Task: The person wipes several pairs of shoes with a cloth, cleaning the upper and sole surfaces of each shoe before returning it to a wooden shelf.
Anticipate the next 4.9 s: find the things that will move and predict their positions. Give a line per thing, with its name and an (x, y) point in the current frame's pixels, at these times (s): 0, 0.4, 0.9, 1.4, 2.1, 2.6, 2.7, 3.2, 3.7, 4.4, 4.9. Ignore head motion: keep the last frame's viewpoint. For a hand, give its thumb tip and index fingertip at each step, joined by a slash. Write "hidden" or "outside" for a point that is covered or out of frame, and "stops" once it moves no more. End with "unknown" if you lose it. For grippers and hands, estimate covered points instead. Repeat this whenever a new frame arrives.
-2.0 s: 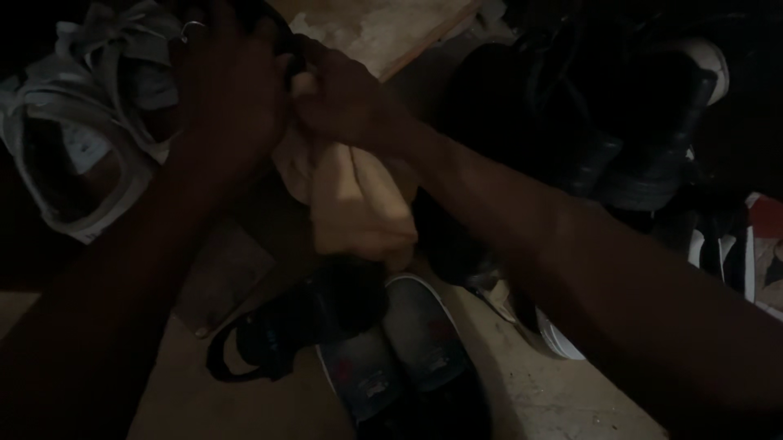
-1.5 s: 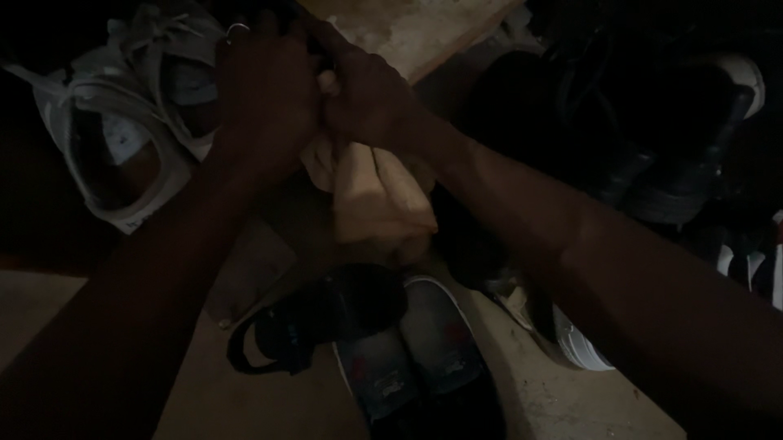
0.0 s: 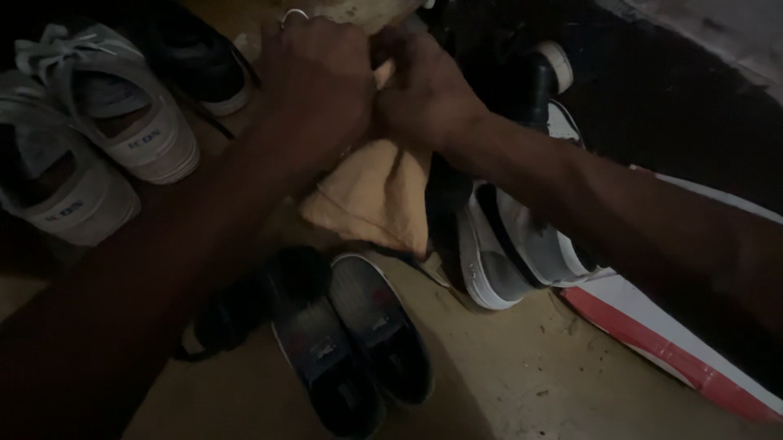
yellow cloth: (373, 193) (407, 213) (415, 288) (435, 318) (493, 334) (557, 269) (561, 270) (599, 294) (664, 330) (697, 240) (659, 188)
black canvas sneaker with white sole: (560, 59) (560, 59) (560, 59) (560, 59) (560, 59) (560, 59) (560, 59) (560, 59) (560, 59) (560, 59) (605, 72)
left hand: (366, 84)/(347, 66) (376, 114)/(366, 98) (375, 184)/(362, 159) (407, 203)/(388, 185) (490, 230)/(461, 215) (556, 142)/(533, 147) (549, 142)/(529, 159) (522, 89)/(517, 104) (556, 90)/(541, 108) outside/(601, 6) (599, 29)/(581, 46)
right hand: (361, 112)/(368, 49) (396, 131)/(388, 81) (392, 259)/(386, 185) (422, 282)/(411, 199) (496, 269)/(481, 209) (573, 190)/(540, 139) (588, 191)/(542, 143) (619, 225)/(560, 179) (626, 270)/(574, 221) (678, 164)/(651, 129) (632, 83)/(632, 49)

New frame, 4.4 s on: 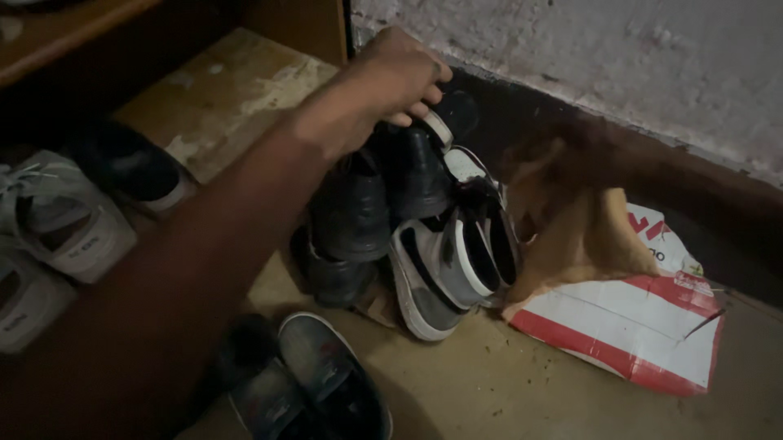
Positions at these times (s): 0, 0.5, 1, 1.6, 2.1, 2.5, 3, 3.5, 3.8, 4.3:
yellow cloth: (575, 238) (535, 201) (506, 207) (528, 231) (536, 248) (561, 241) (548, 259) (550, 259) (551, 253) (568, 215)
black canvas sneaker with white sole: (453, 116) (475, 114) (476, 93) (481, 124) (481, 136) (469, 169) (461, 187) (467, 179) (470, 169) (448, 150)
left hand: (427, 68)/(446, 71) (460, 83)/(450, 97) (470, 101)/(463, 73) (483, 121)/(469, 109) (481, 146)/(463, 138) (426, 227)/(414, 228) (434, 225)/(417, 245) (436, 223)/(439, 158) (437, 200)/(429, 189) (423, 180)/(418, 169)
right hand: (546, 179)/(522, 153) (492, 121)/(490, 94) (470, 113)/(463, 100) (488, 124)/(482, 123) (479, 154)/(477, 152) (470, 261)/(472, 257) (456, 293)/(437, 275) (447, 281)/(424, 260) (472, 282)/(466, 267) (472, 247)/(454, 223)

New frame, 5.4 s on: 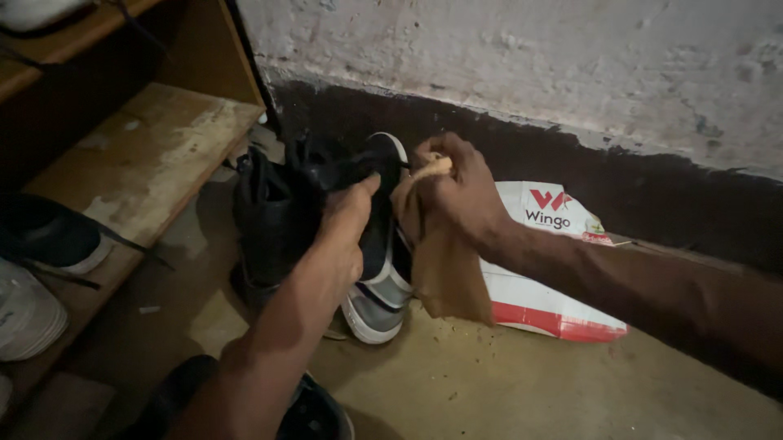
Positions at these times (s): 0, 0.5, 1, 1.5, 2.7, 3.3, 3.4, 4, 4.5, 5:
yellow cloth: (443, 251) (436, 243) (447, 237) (452, 171) (501, 9) outside outside outside outside outside
black canvas sneaker with white sole: (373, 196) (370, 182) (379, 170) (382, 149) outside outside outside outside outside outside
left hand: (375, 173)/(374, 179) (369, 183)/(375, 189) (366, 168)/(360, 184) (355, 144)/(366, 153) outside outside outside outside outside outside
right hand: (432, 181)/(420, 162) (416, 171)/(388, 160) (444, 161)/(432, 139) (474, 73)/(466, 44) outside outside unknown

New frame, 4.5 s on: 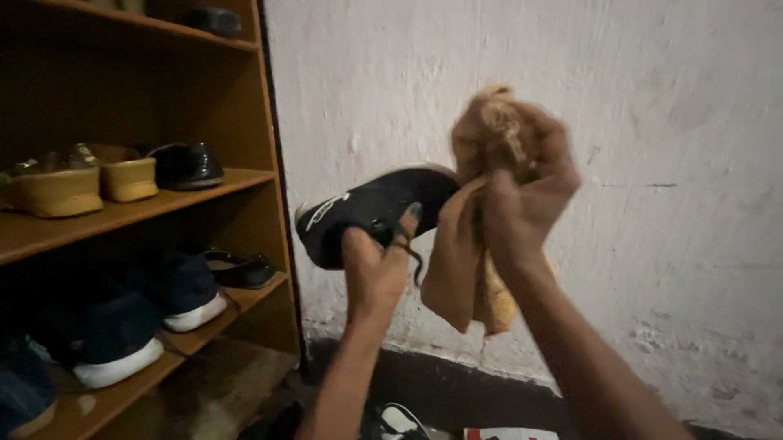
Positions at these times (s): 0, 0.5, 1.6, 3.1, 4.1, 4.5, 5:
yellow cloth: (465, 244) (522, 255) (469, 290) (423, 228) (410, 285) (416, 294) (432, 194)
black canvas sneaker with white sole: (373, 210) (392, 230) (381, 234) (334, 253) (335, 234) (355, 237) (342, 252)
left hand: (412, 208)/(403, 238) (428, 217)/(448, 214) (436, 223)/(451, 257) (366, 240)/(404, 234) (358, 224)/(364, 198) (384, 228)/(398, 213) (393, 234)/(408, 221)
right hand: (501, 135)/(512, 110) (452, 199)/(440, 174) (440, 195)/(438, 168) (374, 230)/(346, 222) (386, 198)/(365, 184) (427, 190)/(410, 166) (391, 228)/(361, 212)

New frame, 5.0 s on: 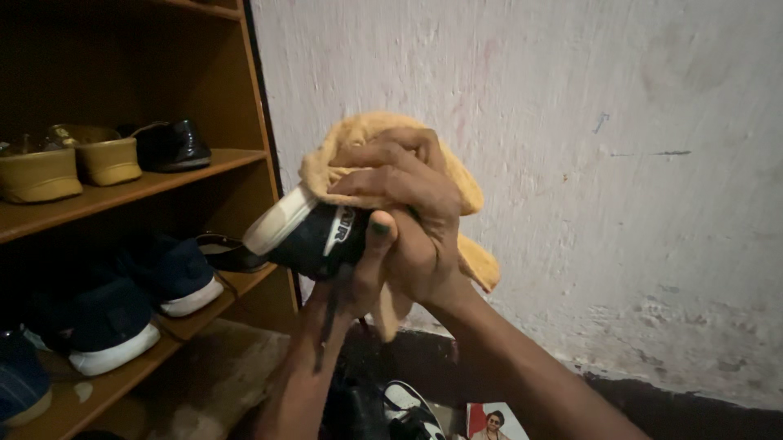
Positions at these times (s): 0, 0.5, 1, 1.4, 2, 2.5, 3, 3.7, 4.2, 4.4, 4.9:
yellow cloth: (422, 165) (413, 278) (460, 201) (396, 290) (445, 192) (367, 317) (370, 196) (411, 236) (448, 226) (417, 240) (407, 272)
black canvas sneaker with white sole: (324, 232) (357, 209) (323, 216) (352, 204) (297, 214) (339, 191) (336, 193) (324, 223) (340, 224) (319, 226) (354, 226)
left hand: (380, 212)/(398, 198) (372, 224)/(392, 203) (346, 197)/(384, 175) (370, 210)/(351, 163) (333, 180)/(364, 159) (273, 174)/(342, 152) (300, 178)/(339, 169) (327, 181)/(347, 174) (332, 180)/(357, 171) (317, 177)/(343, 172) (339, 199)/(368, 181)
right hand: (376, 205)/(341, 187) (446, 141)/(429, 125) (372, 196)/(346, 173) (435, 154)/(425, 126) (350, 193)/(326, 159) (389, 175)/(400, 134) (359, 229)/(353, 195) (370, 230)/(346, 198) (393, 200)/(371, 168) (361, 225)/(337, 192) (414, 197)/(402, 157)

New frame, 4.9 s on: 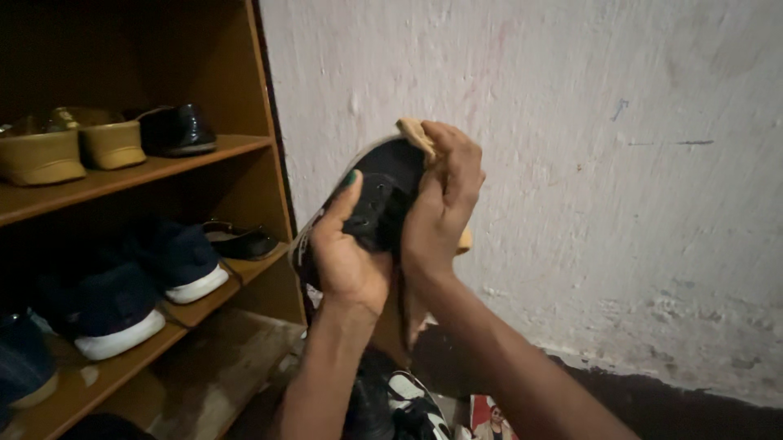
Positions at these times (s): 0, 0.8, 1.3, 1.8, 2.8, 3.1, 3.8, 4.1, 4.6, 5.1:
yellow cloth: (422, 257) (403, 226) (406, 254) (409, 283) (413, 277) (357, 278) (369, 274) (388, 276) (374, 278) (378, 281)
black canvas sneaker with white sole: (367, 208) (337, 187) (369, 185) (350, 181) (343, 202) (285, 202) (294, 197) (324, 197) (297, 200) (320, 204)
left hand: (352, 179)/(382, 161) (270, 160)/(325, 137) (336, 158)/(368, 144) (343, 148)/(377, 139) (430, 184)/(428, 156) (350, 157)/(377, 147) (371, 181)/(391, 161) (406, 199)/(410, 178) (372, 197)/(398, 176) (391, 203)/(415, 184)
right hand: (430, 177)/(418, 134) (454, 164)/(458, 144) (433, 149)/(433, 133) (402, 169)/(407, 142) (428, 134)/(420, 119) (346, 176)/(322, 163) (357, 168)/(330, 158) (402, 125)/(388, 120) (349, 174)/(331, 171) (393, 143)/(374, 140)

